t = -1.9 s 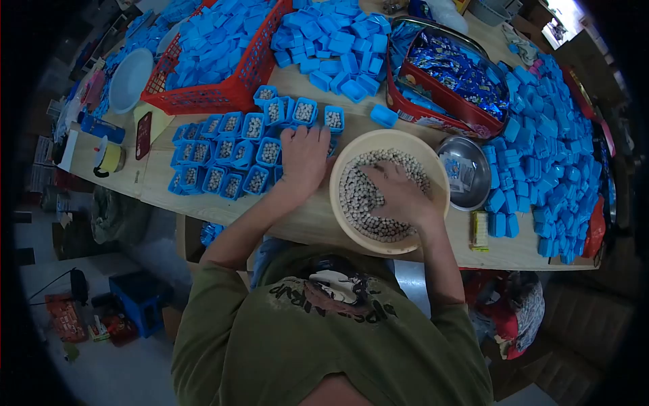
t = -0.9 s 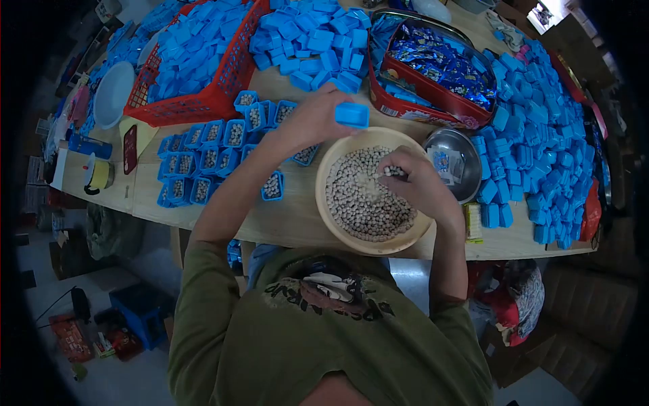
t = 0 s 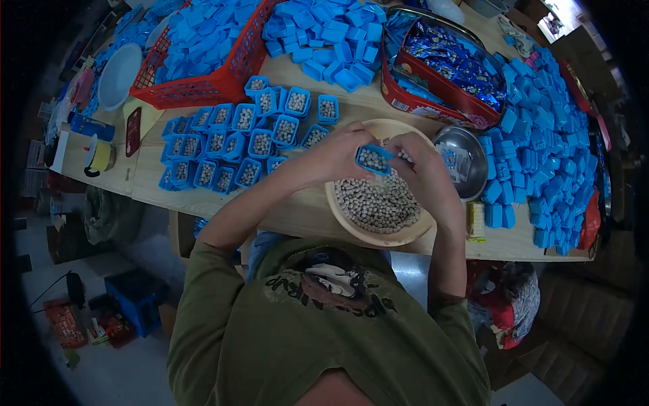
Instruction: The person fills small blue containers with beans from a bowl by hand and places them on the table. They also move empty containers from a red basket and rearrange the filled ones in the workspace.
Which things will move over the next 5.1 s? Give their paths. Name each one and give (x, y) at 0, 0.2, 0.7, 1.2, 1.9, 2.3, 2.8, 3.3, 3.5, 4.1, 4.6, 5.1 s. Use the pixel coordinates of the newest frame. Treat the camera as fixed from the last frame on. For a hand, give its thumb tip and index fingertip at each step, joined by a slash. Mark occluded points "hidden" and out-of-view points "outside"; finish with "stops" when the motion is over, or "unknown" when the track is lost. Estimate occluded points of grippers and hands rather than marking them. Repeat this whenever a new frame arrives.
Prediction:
small blue container: (373, 159) (337, 126) hidden hidden (287, 128) stops
small blue container: hidden hidden hidden hidden (372, 122) (384, 159) (366, 158) (367, 167) (350, 170) (306, 171) (278, 169) (278, 169)
small blue container: hidden hidden hidden hidden (369, 96) (383, 123) (383, 123) (370, 128) (388, 150) (370, 195) (375, 175) (299, 168)
left hand: (370, 178)/(376, 148) (345, 152)/(334, 124) (323, 145)/(300, 126) (357, 95)/(340, 75) (367, 140)/(368, 102) (376, 173)/(381, 138) (360, 178)/(366, 135) (356, 191)/(373, 145) (345, 197)/(355, 151) (297, 190)/(300, 157) (339, 200)/(339, 158) (310, 188)/(296, 163)
right hand: (392, 164)/(391, 149) (399, 171)/(399, 161) (379, 220)/(371, 188) (372, 217)/(361, 202) (397, 168)/(395, 151) (396, 155)/(395, 140) (407, 174)/(405, 163) (375, 124)/(369, 124) (386, 151)/(388, 139) (378, 196)/(371, 192) (385, 165)/(369, 161) (385, 201)/(388, 176)

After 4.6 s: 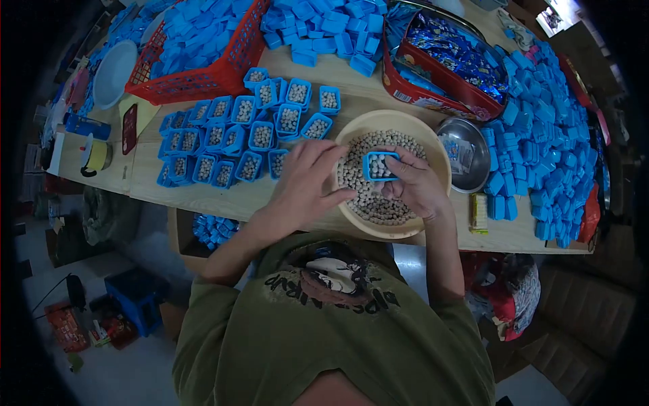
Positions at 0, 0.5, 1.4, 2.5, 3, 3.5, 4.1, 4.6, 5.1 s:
small blue container: (381, 166) (303, 160) (311, 151) stops
small blue container: (303, 58) (303, 58) (304, 51) (382, 141) (372, 108) (360, 96) (358, 90) stops
small blue container: hidden hidden hidden hidden hidden hidden hidden (309, 43) (376, 128)
left hand: (344, 192)/(343, 149) (313, 181)/(299, 155) (302, 67)/(295, 42) (376, 166)/(378, 126) (369, 141)/(369, 100) (352, 111)/(356, 85) (304, 62)/(311, 42) (306, 58)/(303, 38) (365, 143)/(374, 117)
right hand: (390, 157)/(374, 152) (389, 193)/(391, 167) (376, 208)/(365, 196) (385, 145)/(385, 124) (395, 159)/(398, 147) (377, 174)/(370, 135) (382, 189)/(370, 177) (390, 176)/(388, 167) (391, 133)/(392, 121)

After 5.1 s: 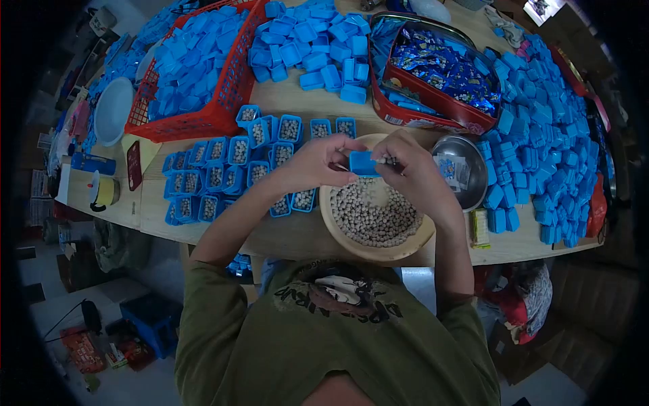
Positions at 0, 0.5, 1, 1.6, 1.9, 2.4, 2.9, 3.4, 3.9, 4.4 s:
small blue container: (365, 162) (357, 155) (361, 168) (355, 150) (341, 120) (347, 127) stops
small blue container: hidden hidden hidden hidden hidden hidden (307, 75) (374, 179) (369, 177) (370, 183)
left hand: (355, 180)/(363, 151) (347, 172)/(358, 140) (350, 183)/(365, 154) (342, 156)/(359, 131) (332, 115)/(351, 106) (309, 91)/(304, 75) (309, 90)/(302, 66) (364, 195)/(379, 164) (358, 192)/(371, 162) (360, 200)/(374, 171)
right hand: (379, 169)/(379, 157) (403, 191)/(400, 176) (393, 197)/(391, 190) (389, 183)/(388, 169) (390, 213)/(388, 200) (381, 227)/(370, 204) (385, 216)/(377, 205) (387, 185)/(377, 166) (390, 182)/(385, 168) (387, 190)/(386, 177)

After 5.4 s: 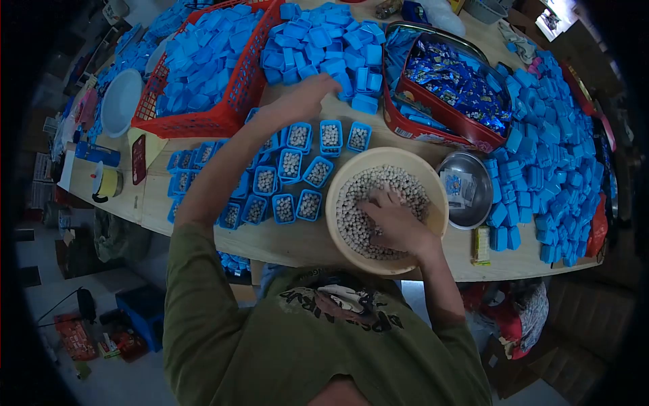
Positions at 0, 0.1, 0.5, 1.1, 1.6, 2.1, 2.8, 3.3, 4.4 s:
small blue container: hidden hidden (339, 76) (387, 193) (384, 190) (317, 101) (312, 114) stops
small blue container: hidden hidden hidden (345, 91) (345, 91) (345, 91) (347, 86) (349, 99) (376, 188)
left hand: (321, 107)/(339, 89) (329, 96)/(336, 70) (342, 92)/(331, 64) (373, 214)/(383, 168) (373, 212)/(383, 165) (316, 113)/(315, 90) (345, 106)/(342, 79) (345, 111)/(345, 97) (368, 201)/(380, 168)
right hand: (376, 240)/(360, 205) (379, 245)/(361, 219) (383, 249)/(375, 240) (396, 200)/(392, 180) (403, 198)/(398, 182) (398, 222)/(394, 201) (381, 232)/(368, 220) (381, 233)/(377, 229) (386, 188)/(380, 173)

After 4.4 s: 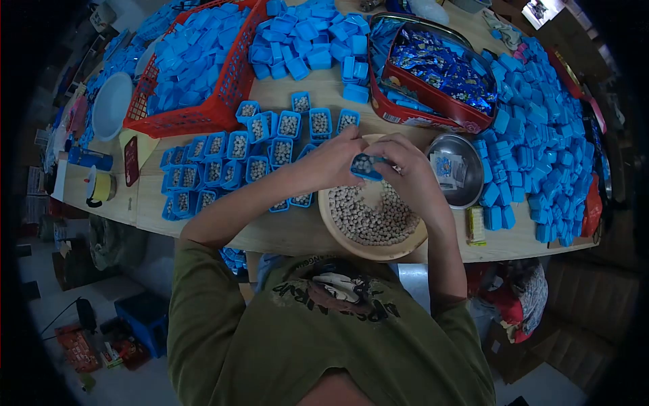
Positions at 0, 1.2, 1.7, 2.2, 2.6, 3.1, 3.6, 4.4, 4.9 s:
small blue container: (367, 166) (355, 164) (343, 144) (355, 151) (296, 92) (301, 100) stops
small blue container: hidden hidden hidden hidden hidden hidden hidden (375, 188) (391, 191)
stack of blue containers: hidden hidden hidden hidden (355, 69) (355, 69) (356, 67) (392, 169) (399, 180)
left hand: (359, 184)/(370, 150) (347, 181)/(356, 153) (337, 166)/(345, 135) (346, 170)/(359, 141) (291, 97)/(303, 84) (329, 89)/(340, 55) (356, 87)/(358, 54) (369, 181)/(378, 148) (389, 174)/(377, 148)
right hand: (377, 168)/(370, 153) (385, 209)/(379, 201) (379, 173)/(375, 158) (387, 171)/(386, 155) (389, 203)/(390, 184) (382, 202)/(389, 170) (374, 216)/(363, 201) (401, 200)/(399, 187) (380, 200)/(388, 159)

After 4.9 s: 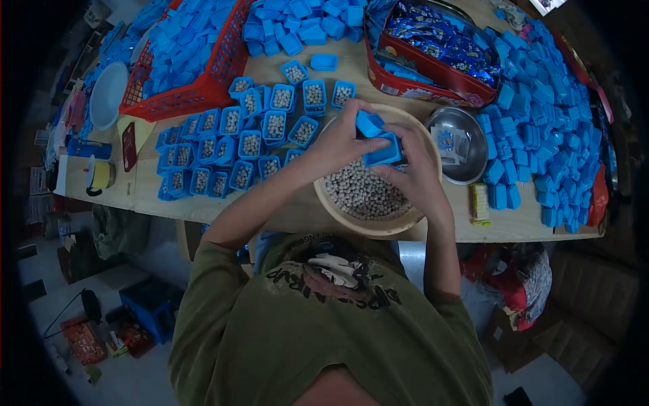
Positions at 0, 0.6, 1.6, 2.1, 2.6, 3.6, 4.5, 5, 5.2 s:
small blue container: (369, 124) (359, 126) (355, 166) (357, 168) (349, 155) (335, 132) (344, 92) stops
small blue container: (381, 153) (349, 142) (349, 142) (349, 142) (349, 142) (349, 142) (349, 142) (350, 145) (350, 149)
stack of blue containers: (390, 143) (376, 146) stops
left hand: (384, 144)/(371, 117) (367, 145)/(361, 111) (357, 187)/(351, 133) (356, 186)/(354, 131) (350, 177)/(348, 137) (333, 149)/(332, 121) (329, 81)/(338, 77) (340, 165)/(377, 117) (335, 160)/(377, 124)
right hand: (375, 171)/(383, 128) (402, 195)/(408, 161) (361, 171)/(348, 156) (366, 170)/(353, 147) (374, 205)/(367, 184) (380, 176)/(378, 164) (370, 209)/(360, 193) (364, 152)/(364, 132) (381, 188)/(375, 165)

